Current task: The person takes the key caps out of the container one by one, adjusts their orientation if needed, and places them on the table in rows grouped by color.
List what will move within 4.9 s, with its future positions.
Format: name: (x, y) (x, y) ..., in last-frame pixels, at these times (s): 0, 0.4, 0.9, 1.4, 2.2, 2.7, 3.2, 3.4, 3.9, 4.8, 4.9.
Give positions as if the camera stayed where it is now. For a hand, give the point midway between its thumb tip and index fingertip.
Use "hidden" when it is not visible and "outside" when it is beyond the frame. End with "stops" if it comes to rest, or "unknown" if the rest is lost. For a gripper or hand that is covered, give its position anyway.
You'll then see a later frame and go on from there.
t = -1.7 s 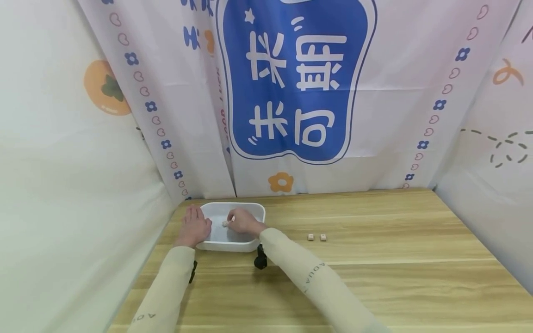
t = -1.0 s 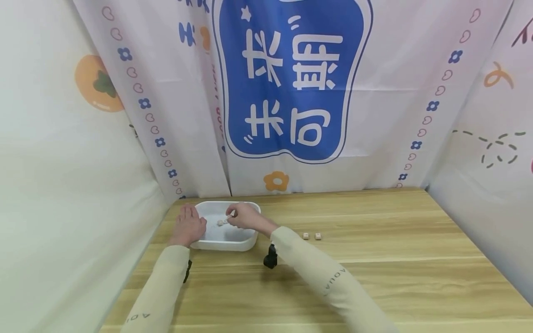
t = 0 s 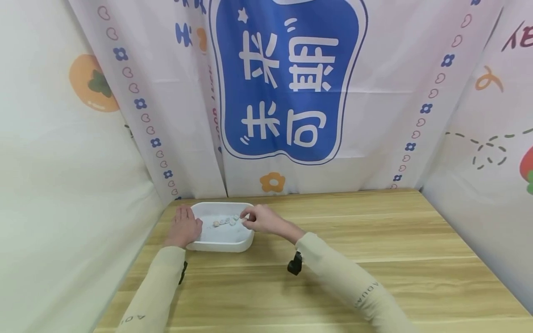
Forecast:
pink key cap: (247, 216) (256, 219) (268, 225) (280, 227) (302, 227) (313, 228) (318, 230) (320, 232) (323, 235) stops
right hand: (235, 221) (244, 224) (258, 227) (271, 229) (292, 229) (304, 230) (309, 231) (312, 233) (313, 236) stops

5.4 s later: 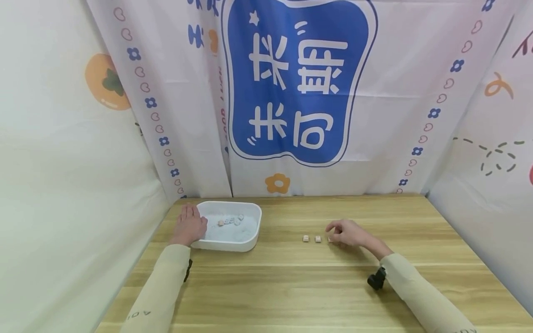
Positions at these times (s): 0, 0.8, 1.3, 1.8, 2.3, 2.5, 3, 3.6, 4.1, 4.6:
right hand: (320, 235) (299, 227) (284, 223) (264, 220) (243, 218) (238, 218) (230, 216) (217, 218) stops

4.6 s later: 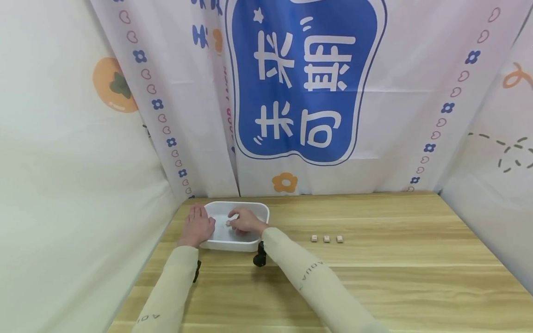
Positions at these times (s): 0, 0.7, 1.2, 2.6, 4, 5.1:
pink key cap: (228, 223) (228, 223) (228, 223) (233, 215) (255, 215) (287, 219)
right hand: (221, 220) (219, 222) (221, 224) (221, 220) (246, 217) (278, 221)

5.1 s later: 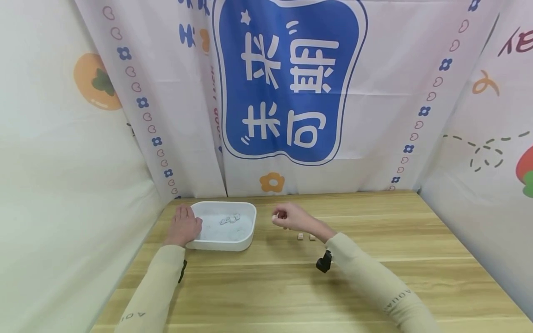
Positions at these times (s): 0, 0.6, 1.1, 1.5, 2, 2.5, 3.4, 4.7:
pink key cap: (274, 217) (289, 219) (298, 222) (311, 224) (325, 227) (333, 231) (337, 235) (338, 236)
right hand: (265, 220) (279, 221) (289, 225) (302, 226) (315, 230) (324, 233) (328, 236) (300, 221)

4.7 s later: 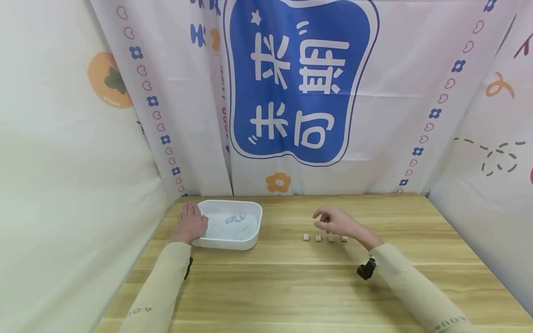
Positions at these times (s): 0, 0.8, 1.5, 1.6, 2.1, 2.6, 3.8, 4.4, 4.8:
right hand: (306, 222) (278, 209) (251, 210) (247, 211) (234, 213) (226, 216) (220, 218) (221, 220) (222, 224)

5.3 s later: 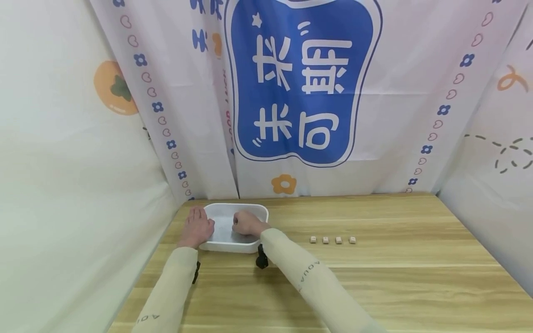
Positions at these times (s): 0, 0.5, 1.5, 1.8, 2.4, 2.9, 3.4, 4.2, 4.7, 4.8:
white key cap: (236, 219) (238, 217) (251, 211) (264, 213) (285, 219) (299, 225) (308, 234) (313, 244) stops
right hand: (228, 226) (228, 220) (242, 212) (255, 213) (275, 220) (289, 227) (300, 235) (304, 246) (304, 249) (303, 250)

